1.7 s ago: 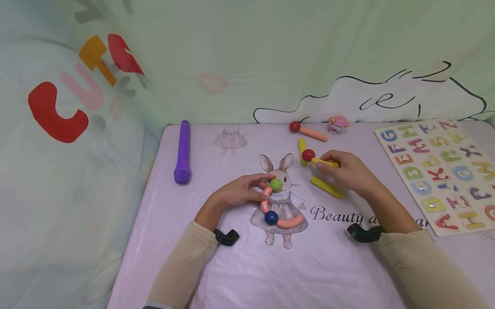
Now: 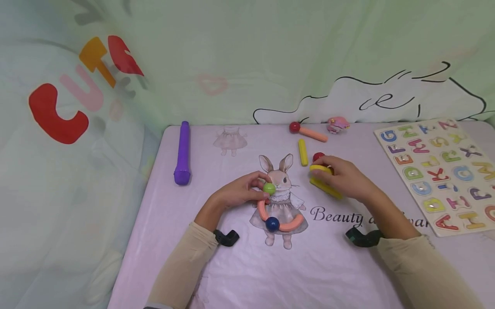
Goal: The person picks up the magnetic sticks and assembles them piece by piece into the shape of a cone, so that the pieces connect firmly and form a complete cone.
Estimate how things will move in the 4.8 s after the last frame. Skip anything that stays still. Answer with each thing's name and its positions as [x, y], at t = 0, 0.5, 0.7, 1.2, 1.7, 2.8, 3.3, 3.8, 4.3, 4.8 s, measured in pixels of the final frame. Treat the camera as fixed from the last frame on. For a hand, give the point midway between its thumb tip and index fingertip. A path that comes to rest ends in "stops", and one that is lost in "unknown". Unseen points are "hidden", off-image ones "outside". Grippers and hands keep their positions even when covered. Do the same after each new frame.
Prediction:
curved yellow magnetic stick: [320, 168] [300, 177] [288, 182] [280, 185] [279, 187] [282, 188] [275, 188] [273, 188] [269, 188] [265, 187]
right hand: [322, 170] [302, 179] [298, 180] [293, 183] [293, 186] [295, 190] [293, 194] [293, 188] [323, 158] [328, 156]

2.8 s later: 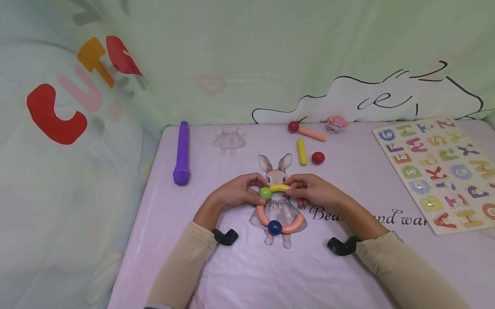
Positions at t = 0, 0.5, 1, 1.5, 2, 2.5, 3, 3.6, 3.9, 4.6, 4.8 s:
curved yellow magnetic stick: [281, 187] [274, 187] [272, 188] [268, 188] [264, 187] stops
red magnetic ball: [318, 158] [318, 158] [318, 158] [318, 158] [318, 158] [320, 157] [312, 159] [292, 185] [290, 187] [282, 183] [279, 183]
right hand: [294, 189] [293, 193] [292, 188] [322, 157] [327, 155] [327, 158] [318, 161] [300, 185] [299, 187] [290, 184] [287, 185]

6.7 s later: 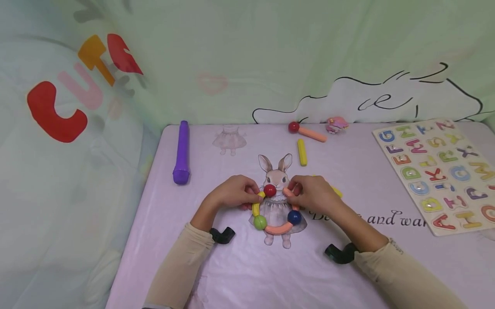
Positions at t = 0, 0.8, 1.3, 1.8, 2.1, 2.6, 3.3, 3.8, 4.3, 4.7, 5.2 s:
magnetic assembly of curved pink sticks and balls: [282, 223] [279, 216] [279, 215] [279, 214] [278, 212] [277, 206] stops
curved yellow magnetic stick: [257, 202] [257, 196] [258, 196] [258, 196] [258, 195] [261, 186] stops
red magnetic ball: [269, 191] [272, 185] [272, 185] [273, 184] [273, 184] [275, 179] stops
left hand: [272, 199] [275, 192] [274, 192] [274, 192] [275, 192] [275, 186] stops
right hand: [299, 195] [297, 192] [297, 190] [295, 190] [296, 190] [300, 190] [302, 188] [304, 187] [327, 173] [331, 180] [331, 178]

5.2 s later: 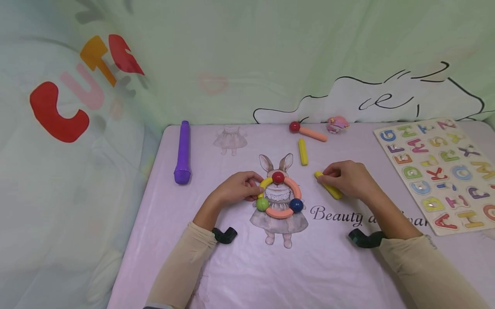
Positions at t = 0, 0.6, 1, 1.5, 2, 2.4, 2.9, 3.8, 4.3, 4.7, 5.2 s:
straight yellow magnetic stick: [329, 185] [314, 179] [300, 183] [294, 189] [297, 194] [302, 197] [303, 198] stops
straight yellow magnetic stick: [303, 152] [303, 152] [303, 152] [303, 152] [303, 152] [303, 152] [303, 152] [302, 152] [301, 153] [300, 166] [303, 160]
right hand: [332, 178] [319, 169] [307, 177] [301, 184] [305, 194] [311, 197] [313, 199] [315, 154] [314, 158] [312, 167] [310, 163]

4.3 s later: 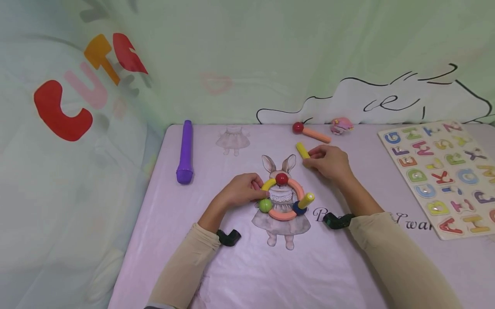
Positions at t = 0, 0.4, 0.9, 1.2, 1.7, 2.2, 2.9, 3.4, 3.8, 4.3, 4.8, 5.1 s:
magnetic assembly of curved pink sticks and balls: [283, 204] [283, 204] [282, 205] [281, 203] [282, 203] [284, 198] [282, 198] [277, 200] stops
curved yellow magnetic stick: [268, 185] [268, 185] [268, 184] [268, 182] [271, 181] [282, 174] [282, 175] [282, 178] stops
red magnetic ball: [282, 179] [282, 179] [282, 179] [283, 178] [289, 181] [299, 183] [297, 187] [294, 195] stops
straight yellow magnetic stick: [306, 201] [306, 200] [305, 203] [304, 201] [302, 203] [292, 204] [284, 204] [274, 207] [268, 213] [265, 219] stops
straight yellow magnetic stick: [304, 154] [303, 167] [306, 161] [300, 160] [296, 164] [303, 165] [303, 175] [298, 184] [298, 187] [300, 181] stops
left hand: [277, 192] [277, 192] [277, 191] [278, 188] [282, 191] [281, 185] [277, 181] [274, 186] stops
right hand: [317, 159] [315, 169] [313, 164] [307, 164] [303, 168] [310, 170] [309, 182] [307, 194] [305, 196] [315, 172] [315, 133] [313, 126]

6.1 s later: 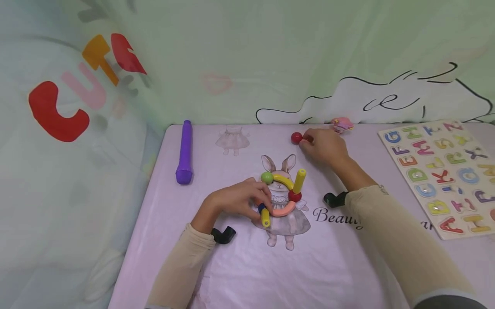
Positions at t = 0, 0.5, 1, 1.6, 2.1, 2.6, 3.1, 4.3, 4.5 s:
straight yellow magnetic stick: [265, 217] [267, 205] stops
straight pink magnetic stick: hidden hidden hidden [326, 166] [321, 151] [293, 150] [274, 162] [269, 167] [268, 169]
red magnetic ball: [296, 137] [299, 141] [301, 145] [302, 148] [302, 148] hidden hidden hidden hidden
right hand: [315, 142] [316, 145] [319, 149] [326, 151] [323, 135] [301, 144] [283, 161] [278, 167] [278, 168]

